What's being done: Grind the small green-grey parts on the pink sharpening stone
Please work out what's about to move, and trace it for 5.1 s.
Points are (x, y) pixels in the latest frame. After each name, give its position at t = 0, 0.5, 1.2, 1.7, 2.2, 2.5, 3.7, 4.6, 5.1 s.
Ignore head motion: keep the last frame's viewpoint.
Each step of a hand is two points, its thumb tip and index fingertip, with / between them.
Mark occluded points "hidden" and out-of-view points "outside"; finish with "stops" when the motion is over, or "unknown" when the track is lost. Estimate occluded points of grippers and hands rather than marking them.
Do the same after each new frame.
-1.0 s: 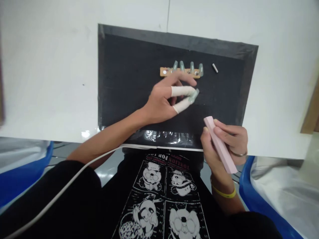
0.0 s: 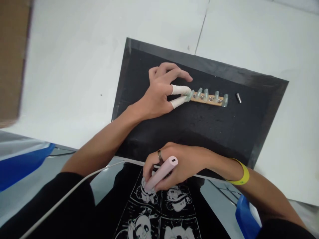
pink sharpening stone: (161, 174) (161, 170) (161, 167) (161, 170) (161, 168) (160, 165) (161, 163) (159, 160) (158, 159)
left hand: (188, 98)/(188, 97) (188, 98)/(186, 98) (186, 94)/(187, 94) (183, 95)/(185, 99) (188, 106)/(192, 84) (189, 106)/(192, 85) (193, 103)/(198, 87) (195, 102)/(195, 91) (194, 102)/(195, 93)
right hand: (156, 191)/(146, 182) (157, 192)/(151, 179) (156, 189)/(150, 178) (157, 192)/(149, 178) (159, 195)/(149, 176) (158, 192)/(149, 175) (157, 188)/(150, 172) (153, 182)/(149, 168) (153, 180)/(149, 167)

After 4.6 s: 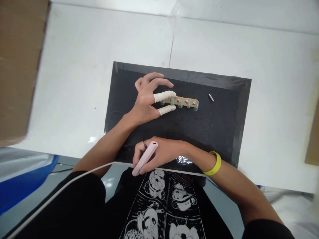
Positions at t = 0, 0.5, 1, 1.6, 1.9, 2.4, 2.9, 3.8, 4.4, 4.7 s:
pink sharpening stone: (145, 159) (145, 158) (145, 158) (145, 158) (145, 158) (145, 158) (146, 158) (145, 159) (164, 199) (173, 209)
green-grey nail tip: (172, 101) (173, 101) (171, 101) (171, 102) (171, 102) (171, 102) (169, 100) (172, 104) (167, 134) (167, 134)
left hand: (174, 106)/(174, 97) (174, 106)/(174, 99) (172, 105)/(173, 98) (173, 104)/(172, 100) (174, 105)/(172, 100) (173, 104)/(171, 100) (173, 103)/(171, 99) (173, 110)/(173, 100) (168, 136)/(172, 126) (166, 135)/(168, 123)
right hand: (139, 177)/(136, 167) (139, 176)/(137, 166) (139, 177)/(137, 166) (139, 177)/(137, 166) (139, 177)/(137, 166) (139, 178)/(136, 167) (139, 177)/(137, 166) (137, 179)/(136, 168) (152, 216)/(153, 201) (159, 218)/(165, 207)

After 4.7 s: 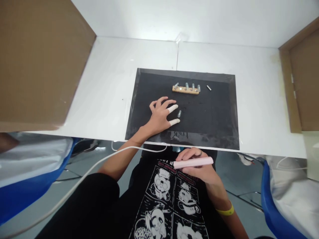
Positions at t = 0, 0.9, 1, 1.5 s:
pink sharpening stone: (193, 163) (219, 142) (221, 141) (226, 118)
left hand: (177, 120)/(178, 109) (179, 115)/(178, 117) (179, 117)/(179, 118) (184, 117)/(185, 118)
right hand: (182, 173)/(186, 162) (207, 144)/(213, 138) (210, 142)/(214, 137) (213, 122)/(218, 116)

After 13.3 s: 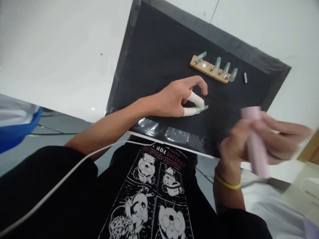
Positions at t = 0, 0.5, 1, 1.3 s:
pink sharpening stone: hidden hidden (264, 147) (224, 148)
green-grey nail tip: (202, 109) (197, 106) (202, 106) (209, 101)
left hand: (200, 111)/(199, 112) (200, 109)/(197, 109) (201, 109)/(198, 108) (210, 103)/(210, 103)

